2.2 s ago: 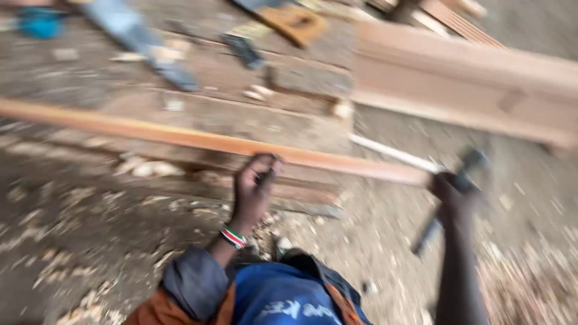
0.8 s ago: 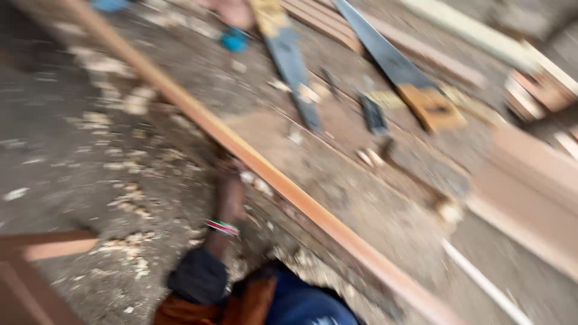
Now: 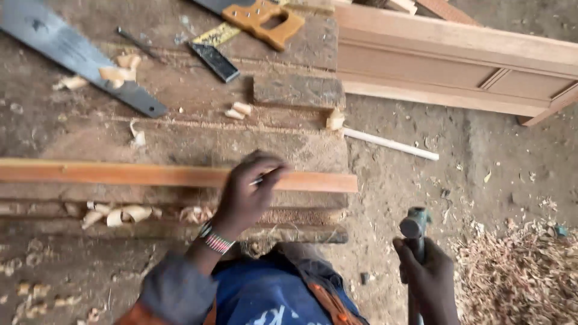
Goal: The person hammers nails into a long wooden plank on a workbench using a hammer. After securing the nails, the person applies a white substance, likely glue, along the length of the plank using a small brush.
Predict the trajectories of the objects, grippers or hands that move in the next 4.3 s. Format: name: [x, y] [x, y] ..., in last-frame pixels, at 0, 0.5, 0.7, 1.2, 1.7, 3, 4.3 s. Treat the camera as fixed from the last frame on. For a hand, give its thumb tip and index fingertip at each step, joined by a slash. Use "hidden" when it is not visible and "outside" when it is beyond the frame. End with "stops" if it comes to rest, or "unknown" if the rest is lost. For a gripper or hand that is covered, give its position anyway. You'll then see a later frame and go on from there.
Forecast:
green claw hammer: [415, 253] [431, 231] [453, 211] [413, 199] [399, 202] [340, 225] [347, 220]
bunch of small nails: [260, 179] hidden hidden hidden [306, 163] [331, 245] [180, 193]
left hand: [281, 170]/[285, 168] [327, 179]/[333, 174] [336, 179]/[338, 175] [321, 182]/[335, 178] [320, 154]/[325, 153] [308, 214]/[315, 240] [210, 184]/[216, 180]
right hand: [394, 240]/[402, 257] [422, 265]/[427, 236] [449, 264]/[451, 216] [437, 261]/[437, 222] [435, 257]/[432, 221] [345, 265]/[349, 261] [344, 268]/[349, 237]

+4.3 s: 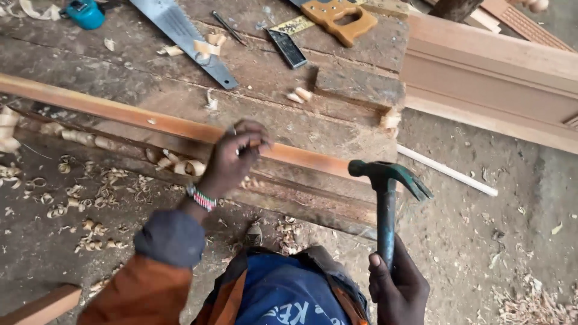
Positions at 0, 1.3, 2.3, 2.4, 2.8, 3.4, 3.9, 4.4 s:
green claw hammer: [387, 212] [338, 165] [234, 175] [243, 174] [261, 186] [259, 158] [282, 168] [333, 197]
long narrow wooden plank: [190, 129] [190, 129] [190, 129] [190, 129] [190, 129] [198, 143] [256, 154] [245, 149]
bunch of small nails: [241, 151] [210, 109] [217, 199] [219, 205] hidden hidden hidden hidden
small steel nail: [266, 144] [366, 172] stops
small steel nail: hidden hidden hidden hidden [259, 213] [103, 93] [210, 102] [276, 141]
left hand: [267, 149]/[273, 147] [224, 100]/[232, 99] [204, 178]/[213, 178] [214, 184]/[223, 195] [249, 212]/[256, 209] [104, 90]/[107, 87] [207, 110]/[213, 107] [269, 147]/[277, 140]
right hand: [374, 256]/[385, 231] [301, 240]/[328, 193] [224, 213]/[231, 218] [236, 212]/[243, 221] [261, 219]/[269, 221] [236, 184]/[242, 188] [255, 195]/[260, 199] [312, 229]/[316, 218]

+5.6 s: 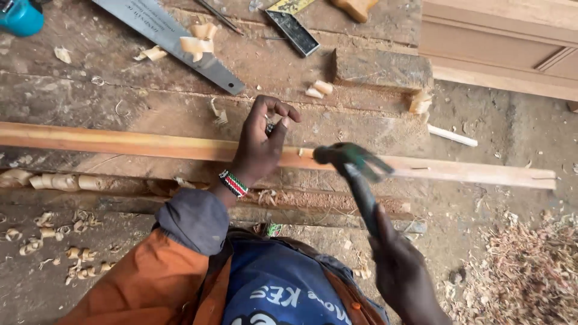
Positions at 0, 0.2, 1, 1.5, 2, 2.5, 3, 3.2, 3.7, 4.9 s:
green claw hammer: [361, 191] [373, 179] [317, 179] [287, 176] [274, 175] [265, 170] [272, 172] [262, 166] [178, 162] [238, 241]
bunch of small nails: [270, 128] [260, 134] [220, 161] [192, 179] [169, 157] [147, 136] [126, 115] [141, 141] [174, 202] [77, 234]
small steel nail: hidden hidden [293, 227] [244, 185] [199, 145] [206, 144] [200, 148] stops
left hand: [285, 116]/[283, 114] [264, 119]/[260, 115] [291, 229]/[298, 226] [225, 173]/[233, 166] [195, 148]/[200, 142] [189, 148]/[202, 141] [143, 109]/[136, 103] [135, 121]/[119, 117] [162, 189]/[154, 191] [99, 220]/[108, 211]
right hand: [391, 245]/[395, 197] [368, 228]/[377, 206] [300, 219]/[304, 227] [286, 225]/[289, 223] [285, 226]/[284, 245] [274, 228]/[283, 249] [301, 217]/[308, 220] [272, 216]/[284, 234] [185, 214]/[199, 225] [240, 287]/[244, 310]

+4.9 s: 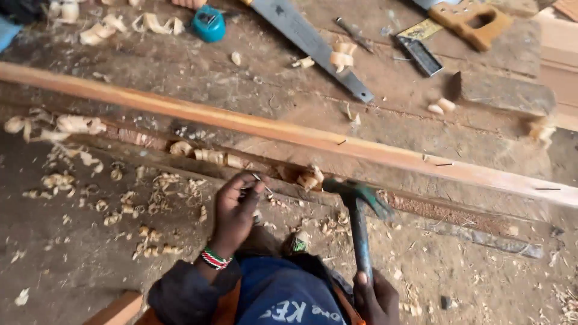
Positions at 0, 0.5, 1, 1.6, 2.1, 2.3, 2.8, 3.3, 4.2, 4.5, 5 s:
green claw hammer: [358, 230] [313, 192] [275, 164] [285, 136] [267, 158] [225, 148] [196, 147] [218, 154] [187, 139] [157, 127] [156, 123]
bunch of small nails: [244, 194] hidden hidden [198, 99] [197, 159] [196, 182] [168, 188] [159, 187] [144, 184] [122, 176] hidden
small steel nail: [262, 183] [231, 112] [234, 113] [231, 119] stops
left hand: [262, 186]/[266, 181] [228, 108]/[234, 108] [228, 113]/[236, 111] [209, 95]/[223, 94] [189, 113]/[183, 109] [201, 171]/[193, 166] [174, 176]/[170, 173] [205, 208]/[207, 215] [151, 165]/[167, 161] [122, 155]/[118, 162] [116, 162]/[117, 166]
right hand: [361, 272]/[359, 296] [294, 235]/[279, 254] [264, 209]/[255, 226] [277, 198]/[270, 223] [236, 200]/[249, 221] [201, 194]/[210, 194] [175, 196]/[183, 202] [209, 201]/[213, 211] [146, 186]/[156, 194] [109, 168]/[114, 178] [112, 163]/[115, 170]

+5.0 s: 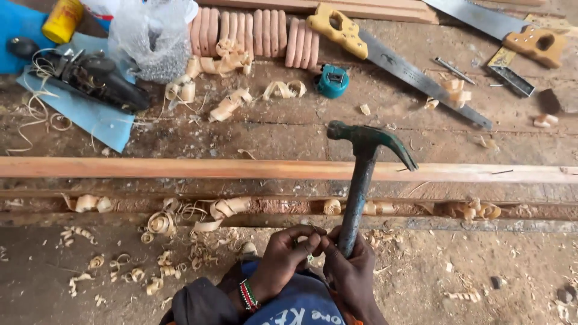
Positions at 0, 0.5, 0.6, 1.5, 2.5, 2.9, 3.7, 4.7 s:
green claw hammer: [359, 190] [367, 192] [374, 194] [471, 184] [328, 195] [348, 196] [362, 204] [336, 203]
long narrow wooden plank: [289, 170] [289, 170] [289, 170] [289, 170] [289, 170] [289, 170] [292, 166] [265, 175]
bunch of small nails: hidden hidden hidden [270, 142] [305, 243] hidden hidden hidden
small steel nail: [318, 232] [312, 156] [310, 156] [314, 164] stops
small steel nail: hidden hidden hidden hidden hidden [304, 219] hidden [266, 163]
left hand: [316, 237]/[317, 241] [306, 160]/[311, 155] [304, 160]/[312, 154] [284, 136]/[286, 133] [302, 224]/[304, 223] [302, 223]/[310, 218] [212, 136]/[212, 137] [260, 166]/[268, 157]
right hand: [320, 240]/[326, 246] [367, 237]/[361, 258] [376, 240]/[366, 258] [430, 254]/[410, 274] [315, 251]/[323, 257] [337, 252]/[341, 263] [358, 255]/[360, 268] [345, 249]/[339, 266]

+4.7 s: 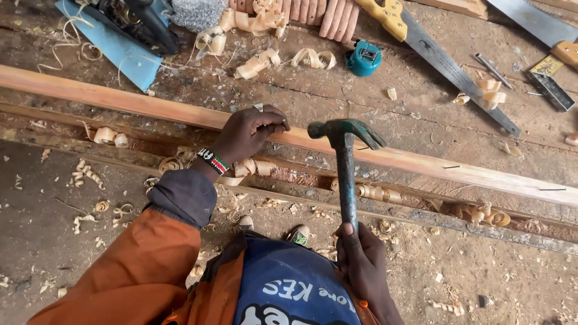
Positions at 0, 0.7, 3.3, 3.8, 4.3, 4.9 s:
green claw hammer: [347, 179] [365, 148] hidden hidden [292, 132] [291, 159]
left hand: [278, 130]/[288, 122] [266, 108]/[274, 107] [212, 74]/[211, 66] [200, 63]/[202, 49] [195, 89]/[206, 87] [194, 98]/[203, 95]
right hand: [347, 224]/[337, 240] [367, 216]/[356, 239] unknown

